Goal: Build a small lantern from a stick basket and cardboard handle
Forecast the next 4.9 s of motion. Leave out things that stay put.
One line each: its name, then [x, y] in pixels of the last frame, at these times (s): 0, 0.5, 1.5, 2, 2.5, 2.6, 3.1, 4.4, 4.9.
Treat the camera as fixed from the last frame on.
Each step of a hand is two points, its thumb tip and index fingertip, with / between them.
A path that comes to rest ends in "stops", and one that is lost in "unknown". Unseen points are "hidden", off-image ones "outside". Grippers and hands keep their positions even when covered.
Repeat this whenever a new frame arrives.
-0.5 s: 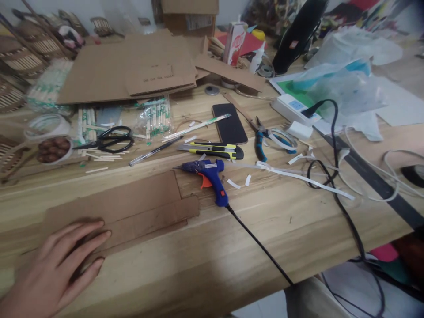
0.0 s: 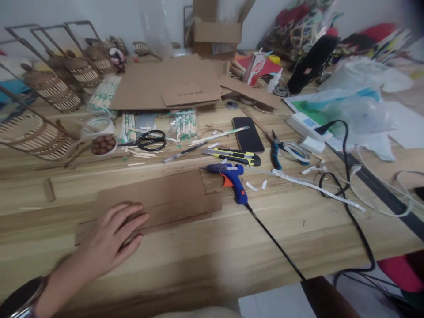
long narrow cardboard strip: [156, 216] [156, 216] [153, 211] [153, 209] [154, 209] [155, 209] [155, 209] [166, 205] [159, 206]
left hand: [138, 231]/[148, 217] [142, 227]/[151, 213] [97, 240]/[115, 223] [93, 234]/[116, 220] [90, 231]/[116, 219] [90, 231]/[116, 219] [89, 231]/[116, 219] [145, 217]/[165, 212] [131, 218]/[157, 212]

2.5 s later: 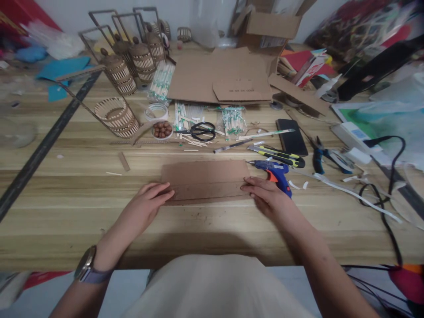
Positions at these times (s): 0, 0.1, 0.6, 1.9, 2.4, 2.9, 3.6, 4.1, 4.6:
long narrow cardboard strip: [207, 191] [207, 191] [207, 190] [215, 189] [210, 189] [210, 189] [215, 189] [218, 187] [215, 190]
left hand: [158, 199]/[174, 193] [158, 199]/[174, 193] [157, 199]/[174, 193] [199, 196]/[214, 195] [188, 194]/[207, 193] [187, 194]/[208, 194] [189, 186]/[214, 192] [212, 182]/[226, 183] [218, 189]/[225, 187]
right hand: [256, 194]/[241, 189] [256, 194]/[240, 189] [256, 194]/[240, 189] [257, 194]/[239, 189] [256, 194]/[239, 189] [258, 195]/[239, 189] [258, 194]/[239, 190] [251, 180]/[240, 179] [236, 144]/[234, 142]

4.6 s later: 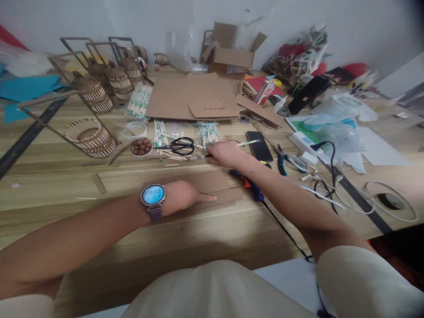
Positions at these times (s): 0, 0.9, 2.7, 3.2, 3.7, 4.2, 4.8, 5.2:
clear pen with black grip: [213, 155] [236, 200] [231, 225] [218, 222] [234, 213] [255, 217] [171, 239] [244, 217]
left hand: [200, 200]/[207, 197] [177, 200]/[203, 201] [190, 195]/[214, 200] [192, 199]/[217, 199] [192, 195]/[215, 200] [190, 195]/[218, 199] [193, 192]/[219, 200] [181, 195]/[214, 199]
right hand: [213, 156]/[211, 154] [233, 198]/[227, 204] [212, 220]/[210, 225] [200, 218]/[198, 220] [216, 211]/[214, 212] [230, 210]/[228, 212] [157, 241]/[147, 246] [227, 209]/[219, 211]

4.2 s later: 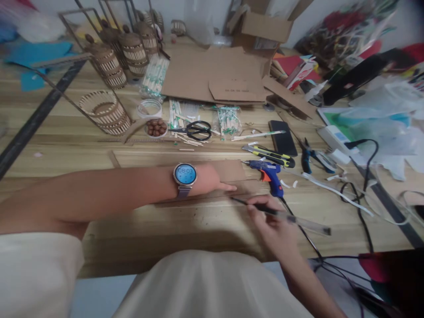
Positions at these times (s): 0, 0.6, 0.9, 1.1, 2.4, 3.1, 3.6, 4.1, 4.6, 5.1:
clear pen with black grip: [281, 215] [192, 223] [275, 212] [241, 198] [239, 200] [248, 223] [187, 216] [188, 217] [189, 220] [252, 211]
long narrow cardboard strip: [213, 192] [212, 193] [207, 191] stops
left hand: [204, 183]/[233, 190] [208, 180]/[234, 190] [195, 181]/[228, 189] [197, 183]/[220, 192] [177, 196]/[197, 193] [172, 190]/[195, 195] [184, 194]/[197, 194] [182, 195]/[199, 193] [173, 191]/[201, 195] [165, 189]/[203, 194]
right hand: [249, 203]/[246, 204] [172, 225]/[162, 228] [247, 202]/[238, 203] [230, 194]/[224, 191] [228, 194]/[221, 193] [219, 211]/[204, 204] [167, 215]/[157, 213] [166, 215]/[156, 212] [171, 217]/[158, 212] [226, 205]/[218, 204]

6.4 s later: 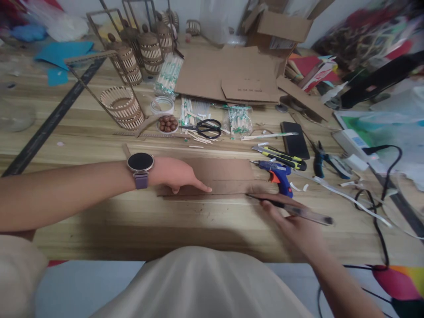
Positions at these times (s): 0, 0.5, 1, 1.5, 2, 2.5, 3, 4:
clear pen with black grip: [289, 208] [221, 159] [222, 155] stops
yellow and black utility knife: [280, 157] [280, 157] [280, 157] [280, 156] [294, 151] [255, 177] [250, 193] [240, 185]
long narrow cardboard strip: [213, 186] [217, 188] [218, 177] [218, 177] [212, 159] stops
rectangular cardboard sheet: [209, 175] [209, 175] [209, 175] [209, 175] [211, 187] [208, 184] [208, 180] [205, 175]
left hand: [173, 183]/[209, 190] [199, 195]/[211, 188] [203, 177]/[209, 174] [212, 183]/[211, 171] [199, 198]/[201, 190] [195, 195]/[198, 186] [187, 191]/[193, 184] [187, 165]/[191, 156]
right hand: [263, 202]/[258, 199] [224, 160]/[231, 159] [282, 178]/[278, 181] [287, 159]/[285, 156] [278, 155]/[284, 154] [247, 180]/[247, 182] [241, 188]/[240, 189] [225, 184]/[232, 190]

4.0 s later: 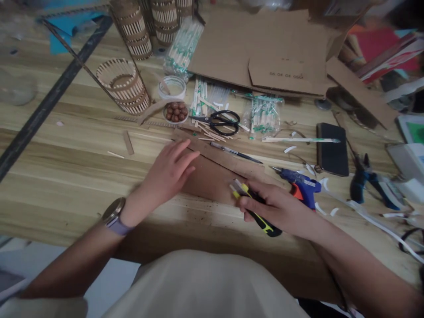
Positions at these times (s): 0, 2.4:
left hand: [191, 166]/[198, 154] [212, 172]/[221, 151]

